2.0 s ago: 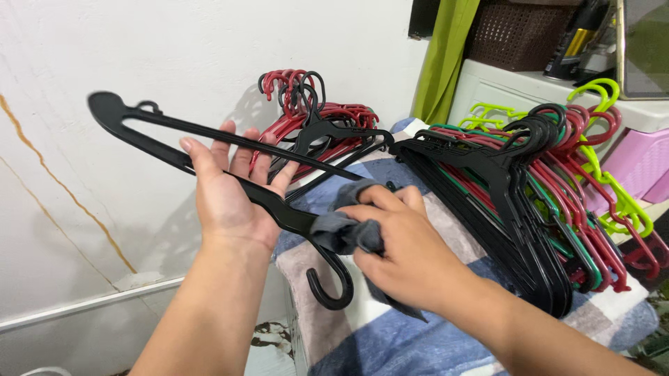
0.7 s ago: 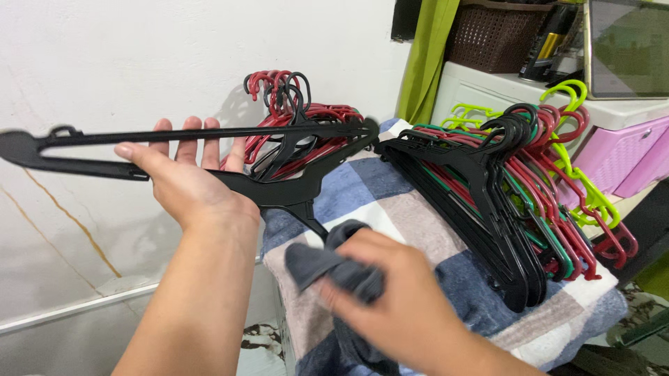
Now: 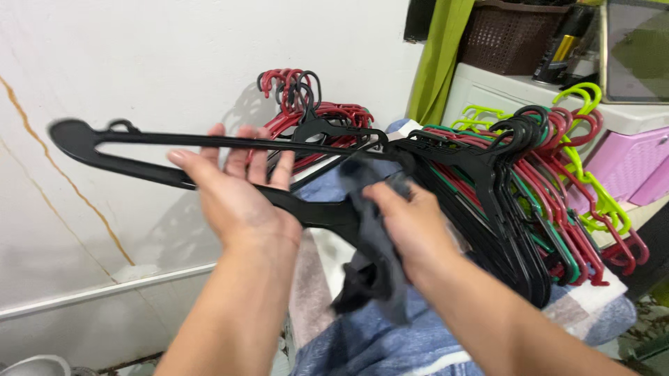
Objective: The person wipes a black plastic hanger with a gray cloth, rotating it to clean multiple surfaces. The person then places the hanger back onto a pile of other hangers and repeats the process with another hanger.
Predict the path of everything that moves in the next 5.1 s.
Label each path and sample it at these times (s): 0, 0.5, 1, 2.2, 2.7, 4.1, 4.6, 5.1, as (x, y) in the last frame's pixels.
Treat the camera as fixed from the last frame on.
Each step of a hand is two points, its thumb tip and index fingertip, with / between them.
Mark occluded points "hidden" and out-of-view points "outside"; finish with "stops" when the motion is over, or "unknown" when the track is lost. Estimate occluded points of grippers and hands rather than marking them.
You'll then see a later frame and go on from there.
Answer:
black plastic hanger: (322, 214) (345, 213) (330, 206) (272, 86) (306, 54) (347, 133) (322, 146) (294, 171)
gray cloth: (374, 240) (393, 211) (393, 207) (371, 251) (398, 249) (427, 173) (428, 166) (440, 189)
left hand: (166, 157)/(220, 127) (286, 147)/(294, 145) (317, 186)/(325, 179) (279, 115)/(281, 109) (325, 110)/(331, 92) (354, 181)/(370, 182) (305, 153)/(323, 168) (269, 171)/(283, 193)
right hand: (372, 189)/(370, 188) (394, 174)/(394, 173) (422, 167)/(404, 171) (361, 218)/(355, 206) (374, 219)/(359, 209) (427, 127)/(418, 131) (437, 122)/(434, 122) (424, 168)/(420, 154)

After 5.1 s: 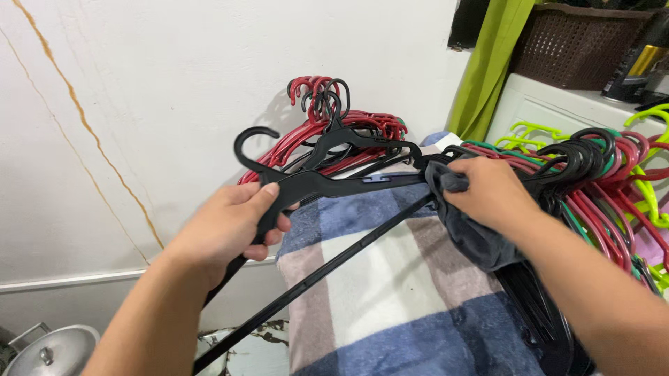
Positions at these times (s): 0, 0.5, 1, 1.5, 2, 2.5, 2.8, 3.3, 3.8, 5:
black plastic hanger: (303, 186) (334, 192) (330, 193) (332, 190) (331, 182) (357, 212) (358, 202) (371, 214) (370, 194) (289, 168)
gray cloth: (467, 219) (412, 211) (394, 205) (364, 207) (407, 159) (366, 159) (412, 167) (390, 177) (438, 180) (432, 187)
left hand: (271, 187)/(284, 211) (319, 196)/(323, 219) (316, 192)/(331, 212) (319, 179)/(341, 206) (331, 187)/(323, 195) (346, 227)/(349, 222) (348, 218)/(339, 220) (363, 229)/(358, 223) (355, 205)/(345, 193) (257, 156)/(273, 201)
right hand: (451, 193)/(448, 176) (404, 187)/(403, 156) (384, 192)/(380, 162) (360, 201)/(350, 174) (432, 95)/(427, 85) (365, 105)/(355, 131) (441, 66)/(395, 101) (400, 77)/(382, 116) (486, 108)/(465, 113) (442, 111)/(423, 134)

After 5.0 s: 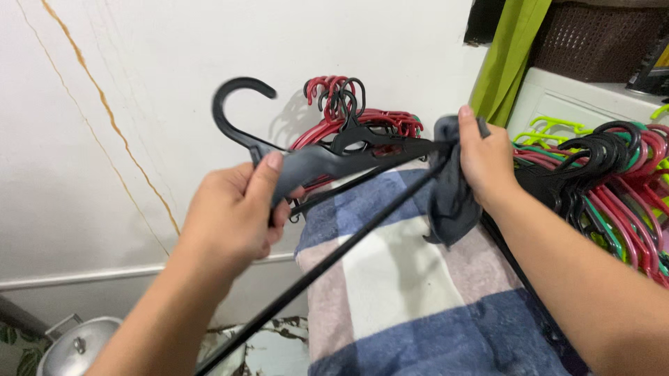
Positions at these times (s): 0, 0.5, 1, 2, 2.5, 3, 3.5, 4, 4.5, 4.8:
black plastic hanger: (308, 165) (315, 137) (331, 112) (299, 224) (303, 216) (317, 217) (376, 197) (360, 200) (361, 170) (366, 157)
gray cloth: (452, 183) (372, 230) (404, 211) (466, 169) (372, 182) (367, 187) (433, 168) (412, 200) (409, 203) (379, 202)
left hand: (280, 153)/(295, 197) (315, 146)/(329, 168) (328, 121)/(344, 142) (296, 201)/(304, 201) (341, 206)/(329, 201) (357, 202)/(351, 194) (330, 182)/(348, 184) (322, 186)/(333, 186) (306, 186)/(317, 183) (322, 191)/(333, 190)
right hand: (463, 106)/(443, 130) (387, 159)/(374, 166) (402, 158)/(397, 169) (450, 158)/(458, 153) (388, 148)/(369, 151) (381, 170)/(368, 172) (439, 139)/(428, 138) (400, 196)/(388, 187) (409, 174)/(398, 175) (402, 189)/(388, 184)

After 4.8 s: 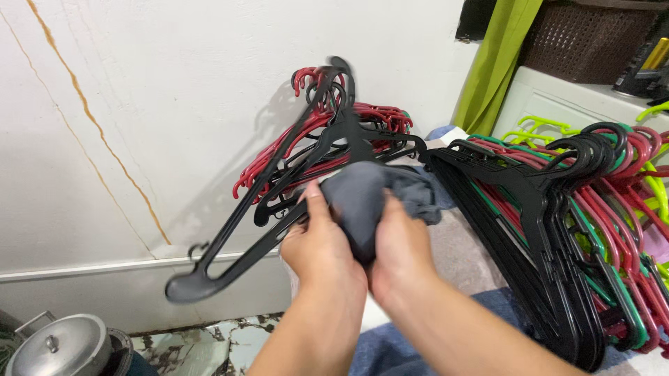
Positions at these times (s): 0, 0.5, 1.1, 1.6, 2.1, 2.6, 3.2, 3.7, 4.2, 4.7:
black plastic hanger: (353, 155) (438, 87) (427, 108) (421, 108) (427, 88) (400, 62) (264, 67) (324, 131) (332, 145) (338, 133)
gray cloth: (366, 201) (431, 140) (416, 167) (402, 206) (398, 211) (399, 213) (411, 236) (502, 140) (440, 170) (419, 172)
left hand: (307, 189)/(319, 187) (292, 191)/(329, 193) (372, 217)/(389, 235) (350, 191)/(368, 225) (342, 169)/(370, 218) (334, 165)/(358, 185) (262, 135)/(291, 145) (226, 224)/(254, 231) (284, 245)/(299, 266) (320, 226)/(343, 243)
right hand: (390, 188)/(375, 183) (447, 103)/(426, 107) (419, 134)/(407, 139) (392, 195)/(387, 183) (387, 191)/(383, 182) (384, 200)/(380, 190) (415, 214)/(410, 210) (507, 115)/(510, 122) (438, 141)/(431, 144) (419, 139)/(411, 141)

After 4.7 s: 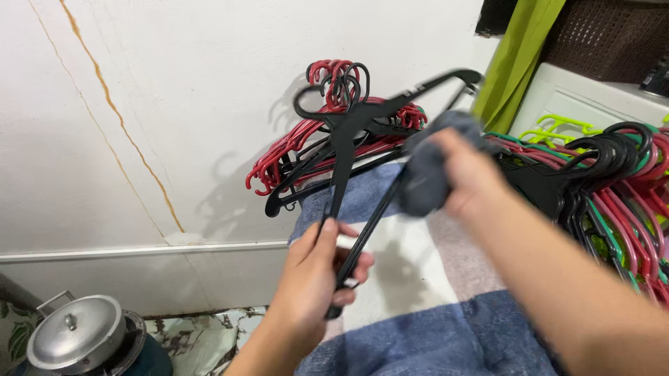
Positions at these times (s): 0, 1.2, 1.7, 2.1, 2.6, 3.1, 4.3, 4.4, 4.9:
black plastic hanger: (350, 125) (374, 123) (374, 92) (397, 56) (343, 103) (390, 119) (402, 120) (400, 116) (341, 62)
gray cloth: (431, 167) (444, 152) (423, 187) (456, 132) (453, 122) (411, 158) (465, 117) (453, 122) (343, 188)
left hand: (330, 218)/(352, 236) (361, 212)/(380, 233) (367, 184)/(378, 189) (371, 186)/(386, 192) (306, 225)/(313, 242) (350, 234)/(359, 242) (342, 234)/(343, 248) (342, 231)/(343, 250) (320, 162)/(303, 171)
right hand: (432, 134)/(425, 135) (476, 94)/(445, 116) (401, 183)/(395, 176) (449, 110)/(452, 106) (457, 101)/(464, 89) (414, 119)/(398, 121) (472, 93)/(460, 91) (454, 94)/(443, 90) (337, 173)/(331, 166)

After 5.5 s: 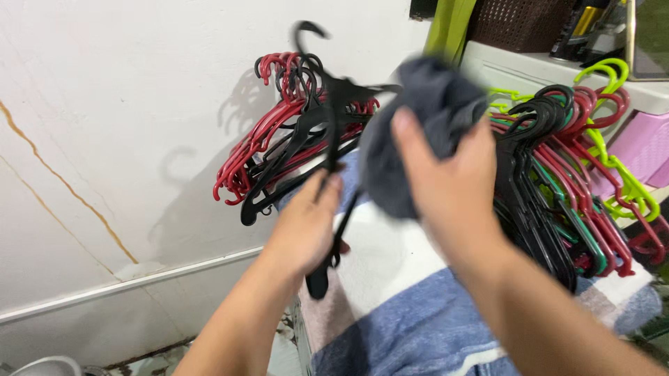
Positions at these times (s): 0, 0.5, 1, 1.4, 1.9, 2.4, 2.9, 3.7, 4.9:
black plastic hanger: (339, 96) (378, 133) (377, 115) (420, 118) (466, 136) (385, 126) (403, 69) (383, 65) (355, 147)
gray cloth: (418, 125) (390, 73) (431, 77) (429, 96) (435, 124) (420, 106) (415, 176) (449, 260) (401, 154)
left hand: (339, 179)/(343, 176) (384, 202)/(382, 183) (385, 142)/(376, 132) (428, 139)/(410, 152) (460, 143)/(457, 185) (451, 128)/(456, 171) (393, 78)/(401, 116) (379, 77)/(394, 103) (374, 155)/(375, 184)
right hand: (402, 119)/(424, 93) (369, 65)/(367, 81) outside/(447, 14) outside/(447, 42) (455, 60)/(438, 95) (455, 39)/(435, 72) (435, 121)/(408, 141) (447, 183)/(431, 211) (431, 106)/(412, 116)

